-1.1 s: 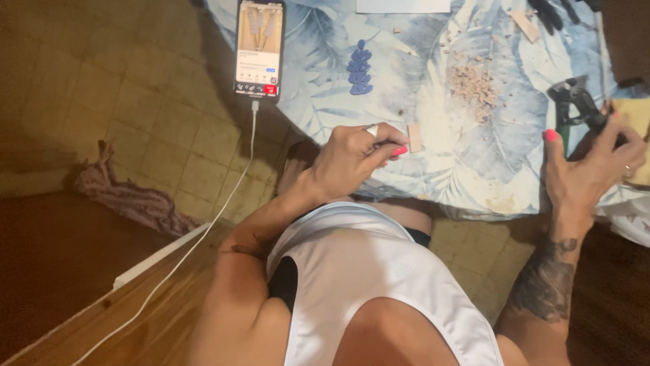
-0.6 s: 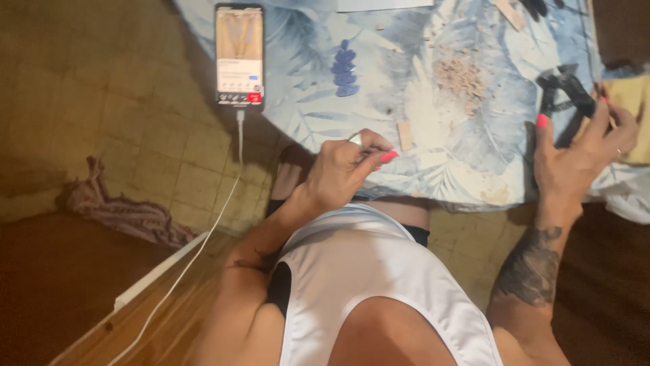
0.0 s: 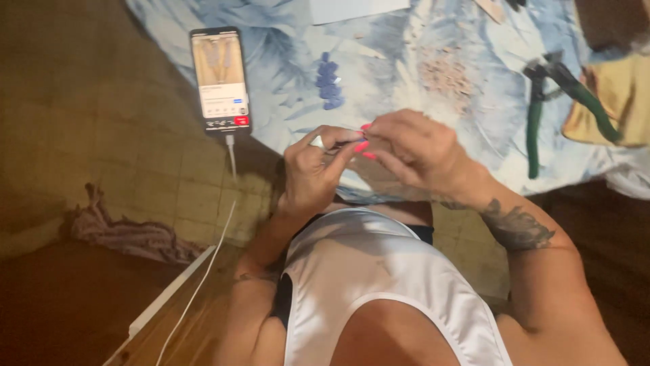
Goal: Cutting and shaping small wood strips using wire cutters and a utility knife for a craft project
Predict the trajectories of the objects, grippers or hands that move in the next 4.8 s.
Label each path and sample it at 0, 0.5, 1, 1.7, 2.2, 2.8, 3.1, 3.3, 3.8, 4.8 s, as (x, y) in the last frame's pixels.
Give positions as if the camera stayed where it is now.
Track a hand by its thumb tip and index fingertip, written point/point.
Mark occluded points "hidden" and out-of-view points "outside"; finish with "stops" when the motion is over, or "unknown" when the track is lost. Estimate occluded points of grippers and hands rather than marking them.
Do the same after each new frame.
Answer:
small blue petal-shaped piece: (360, 140) (319, 90) (324, 40) (328, 52) (316, 52) (312, 45) (312, 46) (314, 48) stops
left hand: (361, 142)/(358, 136) (318, 94)/(320, 89) (303, 72)/(298, 54) (308, 92)/(308, 77) (304, 82)/(299, 68) (295, 65)/(294, 50) (297, 60)/(303, 38) (295, 51)/(305, 36) (296, 49)/(309, 39) (299, 53)/(311, 43)
right hand: (371, 143)/(370, 127) (331, 94)/(324, 85) (339, 40)/(329, 32) (337, 60)/(338, 59) (323, 40)/(320, 45) (319, 38)/(308, 36) (337, 46)/(320, 42) stops

